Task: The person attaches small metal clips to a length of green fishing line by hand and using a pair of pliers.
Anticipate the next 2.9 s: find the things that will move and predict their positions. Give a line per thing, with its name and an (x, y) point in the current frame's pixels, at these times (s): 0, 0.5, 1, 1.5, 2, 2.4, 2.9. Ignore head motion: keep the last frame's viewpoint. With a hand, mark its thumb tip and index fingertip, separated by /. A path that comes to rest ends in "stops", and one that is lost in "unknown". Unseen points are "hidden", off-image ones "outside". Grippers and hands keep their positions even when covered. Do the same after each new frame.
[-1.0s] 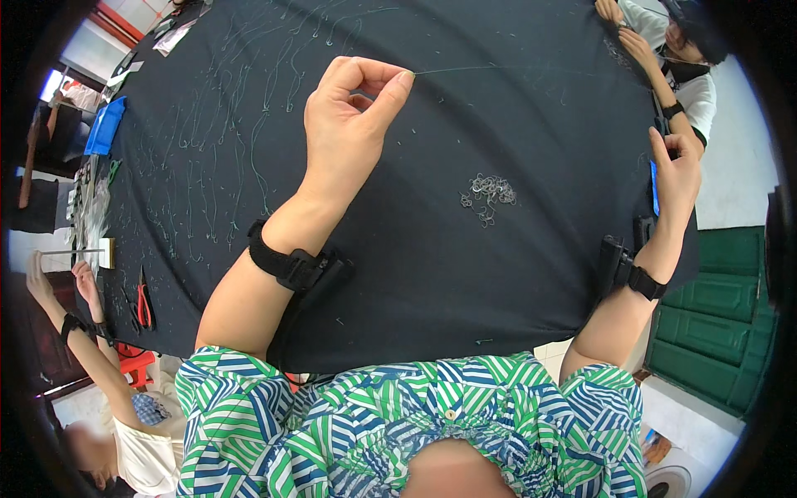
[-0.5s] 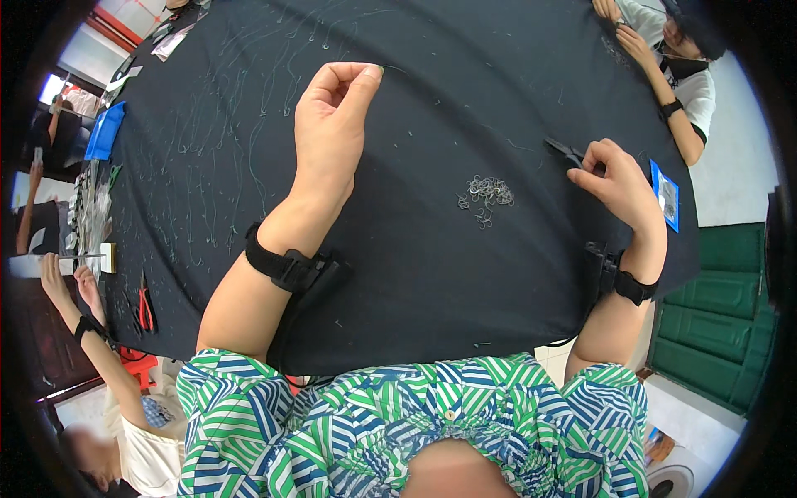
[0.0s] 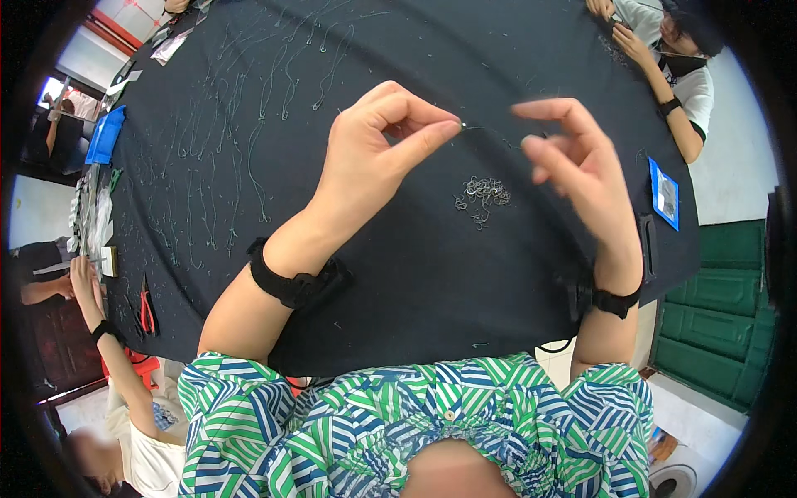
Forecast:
green fishing line: (496, 133) (488, 143) (564, 125) (590, 163) (594, 163) (592, 162) (508, 149)
left hand: (448, 131)/(446, 128) (454, 151)/(452, 144) (501, 140)/(496, 139) (519, 183)/(517, 187) (517, 182)/(518, 188) (519, 181)/(517, 188) (471, 148)/(461, 154)
right hand: (529, 148)/(529, 121) (513, 149)/(513, 149) (633, 123)/(627, 115) (674, 170)/(655, 156) (691, 162)/(675, 145) (693, 172)/(671, 149) (589, 122)/(592, 103)

